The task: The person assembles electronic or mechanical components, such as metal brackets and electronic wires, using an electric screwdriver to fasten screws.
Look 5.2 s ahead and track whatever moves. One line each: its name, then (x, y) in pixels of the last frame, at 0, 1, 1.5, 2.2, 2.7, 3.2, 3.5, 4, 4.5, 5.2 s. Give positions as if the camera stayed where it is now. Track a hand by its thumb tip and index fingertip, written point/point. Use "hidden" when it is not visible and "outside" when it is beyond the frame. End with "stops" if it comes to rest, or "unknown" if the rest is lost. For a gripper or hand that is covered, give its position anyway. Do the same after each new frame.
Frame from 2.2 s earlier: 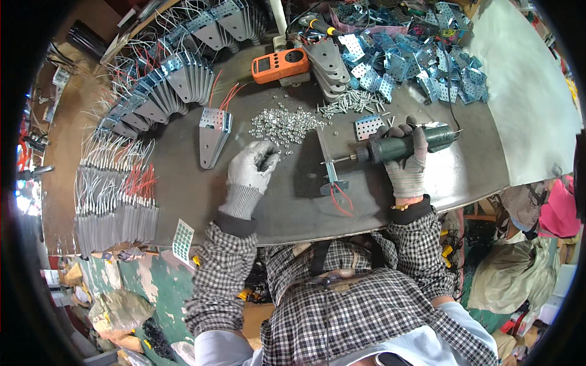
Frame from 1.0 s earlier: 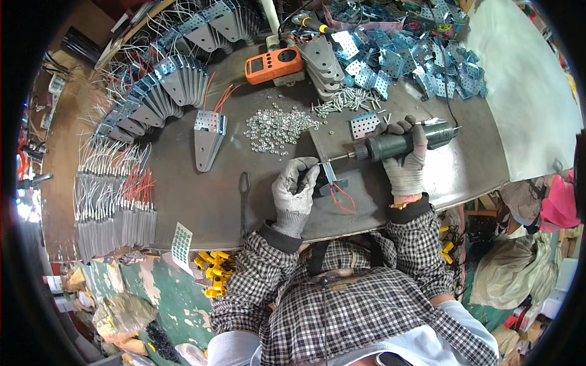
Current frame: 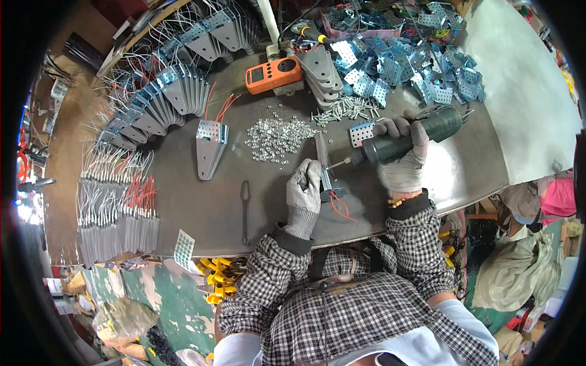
dark green electric screwdriver: (403, 139) (449, 113) (449, 138) stops
gray plate assembly with blue bracket and red wires: (324, 168) (318, 177) (204, 137) (171, 115) (164, 104) (165, 102) (169, 107) (163, 105) stops
gray plate assembly with blue bracket and red wires: (210, 148) (210, 148) (216, 144) (177, 117) (169, 105) (169, 104) (174, 108) hidden hidden hidden
gray tapered plate with red wires: hidden hidden hidden hidden hidden hidden hidden hidden (165, 184) (328, 189)
blue perforated metal bracket: (363, 134) (363, 134) (363, 134) (363, 134) (363, 134) (363, 134) (363, 134) (363, 134) (363, 134) (314, 176)
left hand: (313, 166)/(319, 167) (303, 162)/(325, 151) (213, 152)/(184, 132) (193, 119)/(159, 125) (185, 102)/(155, 113) (188, 102)/(164, 112) (193, 112)/(175, 121) (144, 208)/(119, 210) (162, 196)/(176, 178) (323, 176)/(327, 169)
right hand: (417, 121)/(409, 115) (446, 137)/(457, 127) (406, 143)/(411, 123) (380, 157)/(377, 143) (381, 158)/(378, 143) (381, 156)/(379, 142) (381, 156)/(379, 144) (385, 154)/(383, 141) (375, 127)/(373, 117) (393, 119)/(395, 118)

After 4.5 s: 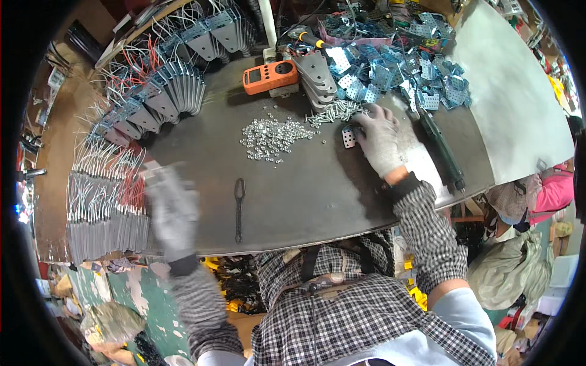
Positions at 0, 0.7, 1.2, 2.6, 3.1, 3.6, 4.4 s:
gray tapered plate with red wires: (157, 183) (319, 188) (309, 187) (308, 179) (305, 177) (316, 178) (351, 151)
blue perforated metal bracket: (351, 136) (305, 175) (301, 164) (301, 151) (295, 148) (307, 147) (345, 126)
small silver screw: hidden hidden (377, 130) (351, 130) (318, 144) (315, 148) hidden
left hand: (154, 195)/(169, 177) (314, 175)/(317, 169) (310, 174)/(313, 167) (295, 163)/(308, 158) (289, 161)/(304, 157) (303, 160)/(317, 158) (350, 151)/(359, 154)
right hand: (362, 129)/(361, 120) (379, 123)/(381, 122) (390, 135)/(386, 127) (371, 131)/(365, 125) (328, 146)/(324, 140) (335, 153)/(326, 141) (356, 156)/(345, 128)

